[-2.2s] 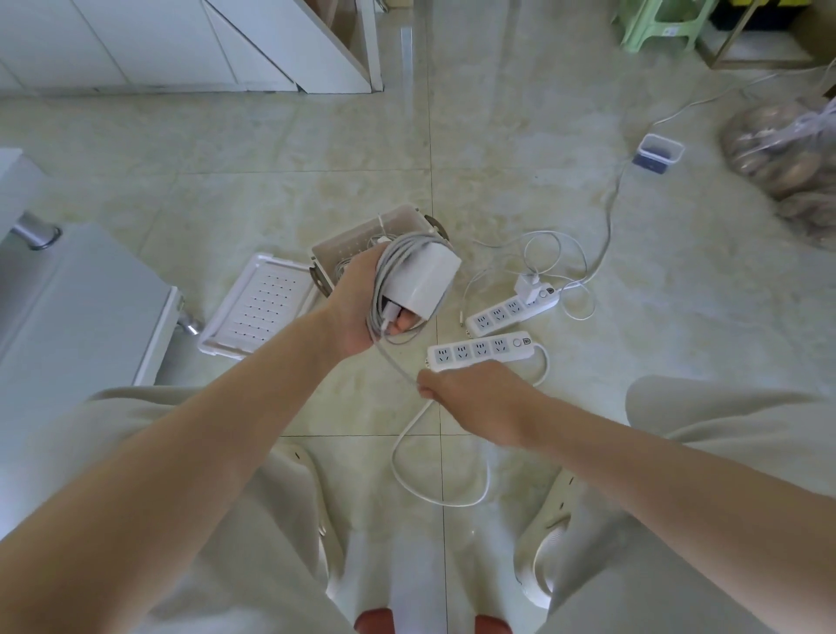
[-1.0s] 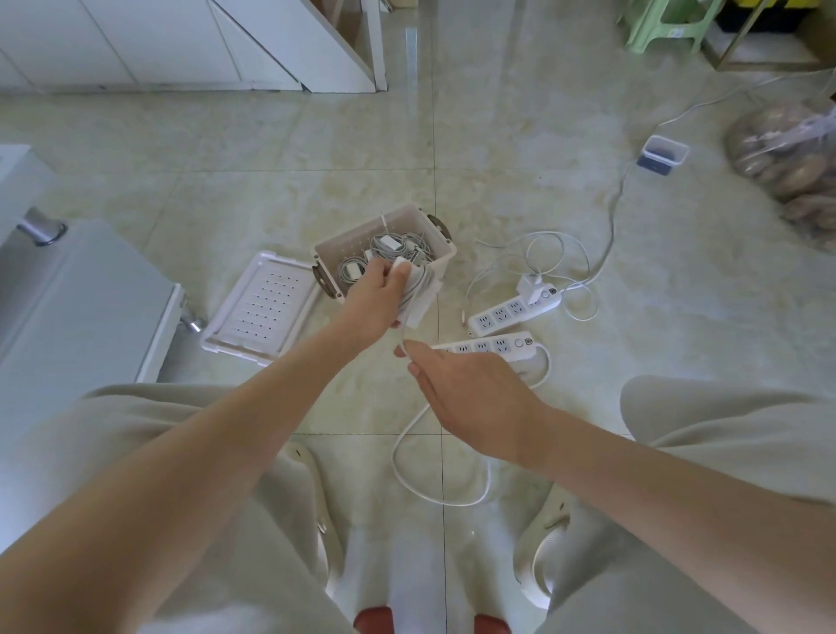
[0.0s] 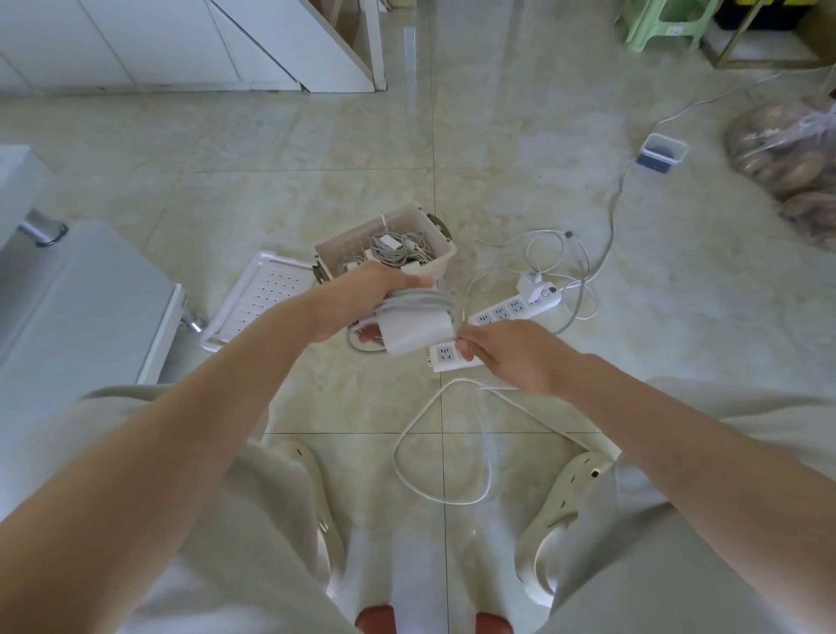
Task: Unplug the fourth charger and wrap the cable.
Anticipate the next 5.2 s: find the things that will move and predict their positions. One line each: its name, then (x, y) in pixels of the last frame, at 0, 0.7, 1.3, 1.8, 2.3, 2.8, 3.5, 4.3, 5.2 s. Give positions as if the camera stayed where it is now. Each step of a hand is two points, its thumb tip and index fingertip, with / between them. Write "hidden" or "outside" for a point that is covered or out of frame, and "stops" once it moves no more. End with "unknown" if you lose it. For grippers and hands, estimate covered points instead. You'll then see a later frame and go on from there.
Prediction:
white charger with grey cable: (413, 323) (401, 287) (422, 293) (394, 273) (433, 260) (448, 297) (417, 334) (410, 329) (432, 354)
left hand: (424, 279)/(424, 309) (410, 284)/(394, 265) (395, 251)/(441, 270) (398, 234)/(382, 253) (414, 241)/(431, 249) (451, 310)/(455, 290) (419, 308)/(416, 332) (388, 302)/(406, 312) (408, 326)/(443, 339)
right hand: (465, 338)/(468, 351) (464, 293)/(448, 310) (438, 366)/(405, 359) (429, 376)/(407, 385) (458, 326)/(446, 308) (477, 297)/(470, 313) (469, 353)/(480, 360) (463, 379)/(448, 381) (465, 374)/(449, 381)

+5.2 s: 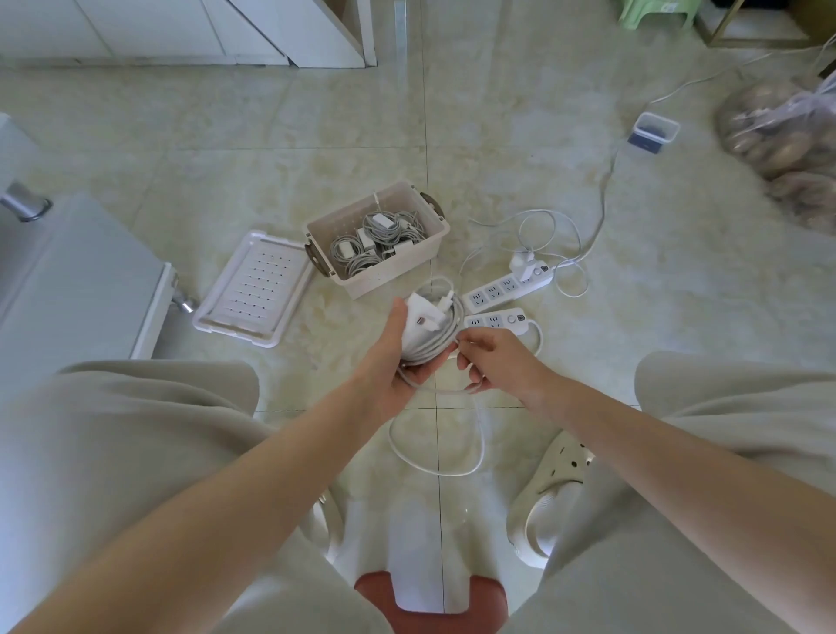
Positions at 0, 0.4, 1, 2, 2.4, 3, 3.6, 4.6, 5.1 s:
white charger with grey cable: (427, 324) (435, 372) (434, 399) (434, 426) (434, 417) (406, 390) (430, 388) (433, 397) (438, 413)
left hand: (403, 296)/(438, 309) (410, 346)/(450, 366) (422, 380)/(435, 397) (429, 402)/(443, 425) (430, 394)/(438, 414) (390, 371)/(402, 387) (406, 364)/(435, 371) (421, 375)/(436, 390) (432, 386)/(418, 409)
right hand: (459, 343)/(444, 350) (463, 376)/(460, 367) (428, 411)/(454, 380) (452, 406)/(451, 421) (454, 397)/(455, 405) (475, 374)/(471, 382) (461, 401)/(461, 408) (455, 386)/(451, 382) (468, 393)/(469, 394)

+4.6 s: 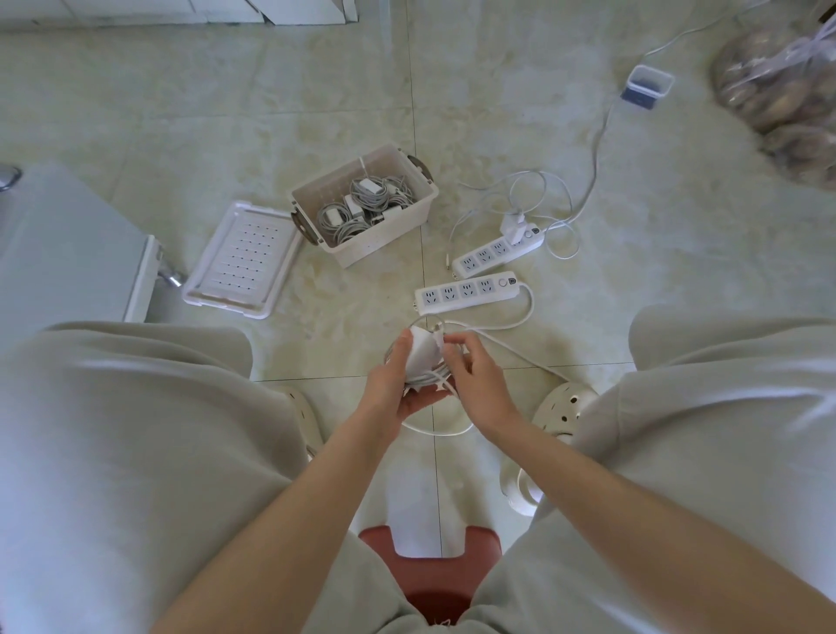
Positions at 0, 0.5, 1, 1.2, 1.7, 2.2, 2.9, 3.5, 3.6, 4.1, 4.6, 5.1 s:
white charger with grey cable: (423, 356) (429, 371) (408, 355) (413, 344) (428, 339) (430, 347) (428, 349) (410, 320) (424, 319) (435, 262) (418, 265) (419, 189)
left hand: (411, 334)/(427, 350) (422, 345)/(410, 370) (391, 328)/(392, 352) (390, 322)/(396, 339) (402, 309)/(433, 326) (411, 324)/(424, 344) (423, 321)/(413, 338) (388, 297)/(394, 305) (407, 302)/(401, 308) (424, 240)/(423, 245) (416, 245)/(414, 248) (406, 177)/(399, 181)
right hand: (445, 343)/(441, 340) (458, 350)/(459, 351) (470, 329)/(468, 326) (485, 347)/(475, 342) (450, 366)/(436, 348) (453, 341)/(453, 329) (452, 361)/(458, 340) (461, 301)/(478, 295) (474, 300)/(485, 294) (460, 249)/(451, 256) (422, 261)/(431, 252) (410, 181)/(410, 194)

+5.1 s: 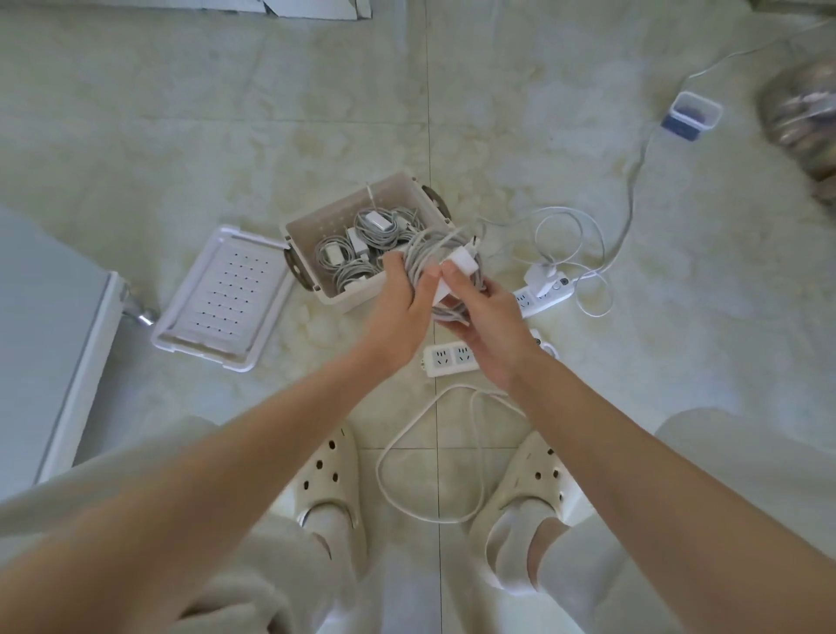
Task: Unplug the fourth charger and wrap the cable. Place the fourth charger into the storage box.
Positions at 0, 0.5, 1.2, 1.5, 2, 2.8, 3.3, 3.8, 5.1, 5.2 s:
white charger with grey cable: (448, 273) (407, 234) (385, 251) (398, 246) stops
white charger with pale cable: (541, 278) (541, 278) (541, 278) (541, 278) (549, 278) (504, 285) (504, 262) (503, 253) (432, 207) (450, 265)
white power strip: (524, 302) (524, 302) (524, 302) (524, 302) (519, 305) (480, 316) stops
left hand: (433, 261)/(423, 262) (373, 289)/(374, 265) (368, 296)/(370, 286) (366, 296)/(370, 282) (480, 336)/(479, 312) (483, 320)/(483, 293) (485, 320)/(487, 291) (492, 272)/(495, 282) (442, 166)/(440, 231) (467, 235)/(440, 306)
right hand: (438, 266)/(435, 272) (392, 227)/(432, 213) (401, 245)/(373, 220) (447, 268)/(431, 258) (547, 275)/(535, 268) (499, 283)/(498, 285) (502, 255)/(488, 256) (484, 262)/(518, 247) (495, 321)/(509, 345) (501, 324)/(513, 350)

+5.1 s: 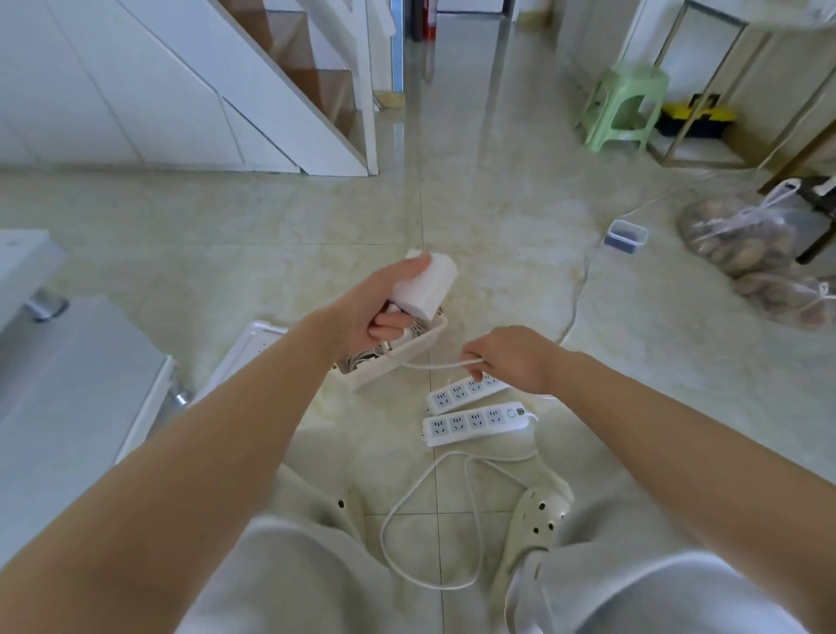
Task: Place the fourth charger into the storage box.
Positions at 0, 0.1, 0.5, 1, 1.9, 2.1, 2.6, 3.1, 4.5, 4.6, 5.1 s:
white charger with pale cable: (425, 286) (436, 319) (427, 377) (434, 365) (450, 309) (460, 314) (416, 373) (426, 314) (410, 328) (420, 325) (447, 342)
left hand: (428, 263)/(429, 298) (443, 297)/(430, 337) (444, 379)/(414, 371) (440, 362)/(425, 353) (447, 293)/(463, 312) (453, 297)/(467, 317) (438, 367)/(400, 367) (423, 291)/(412, 312) (409, 314)/(383, 317) (410, 304)/(393, 319) (444, 318)/(462, 344)
right hand: (468, 360)/(479, 375) (472, 360)/(482, 378) (472, 365)/(497, 384) (517, 312)/(499, 333) (448, 393)/(441, 395) (457, 396)/(468, 413) (496, 346)/(506, 368) (433, 396)/(423, 387) (441, 402)/(442, 413) (426, 417)/(426, 419) (470, 405)/(466, 412)

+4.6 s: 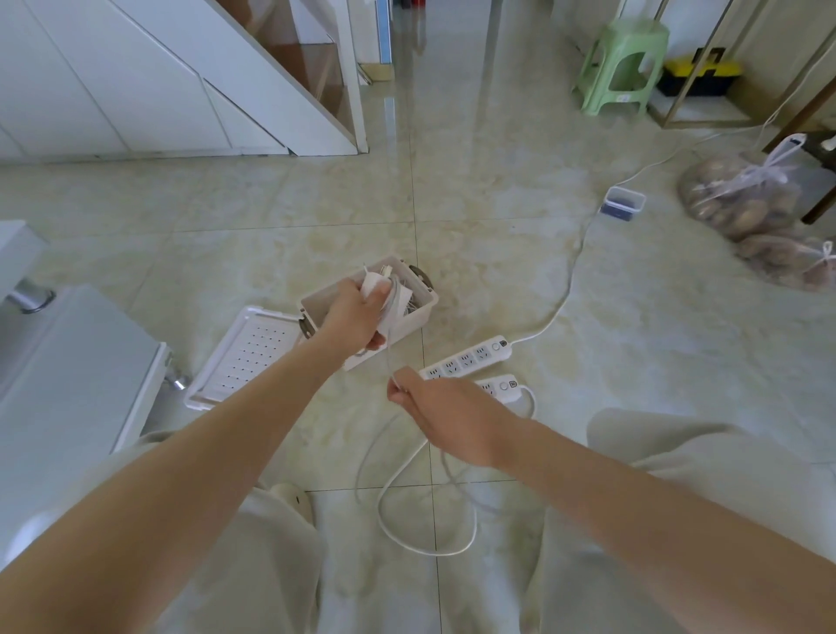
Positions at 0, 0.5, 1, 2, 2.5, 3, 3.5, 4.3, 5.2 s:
white charger with pale cable: (388, 298) (416, 314) (381, 354) (422, 302) (387, 378) (390, 306) (413, 290) (413, 350) (391, 309)
left hand: (383, 278)/(369, 295) (414, 290)/(432, 316) (399, 338)/(372, 342) (419, 286)/(440, 298) (407, 355)/(378, 366) (396, 306)/(364, 289) (401, 273)/(425, 284) (418, 327)/(414, 352) (401, 309)/(385, 289)
right hand: (397, 389)/(399, 391) (447, 376)/(442, 383) (452, 356)/(443, 365) (439, 395)/(426, 412) (468, 362)/(463, 369) (417, 363)/(415, 388) (399, 394)/(390, 415) (461, 361)/(468, 375) (463, 319)/(460, 331)

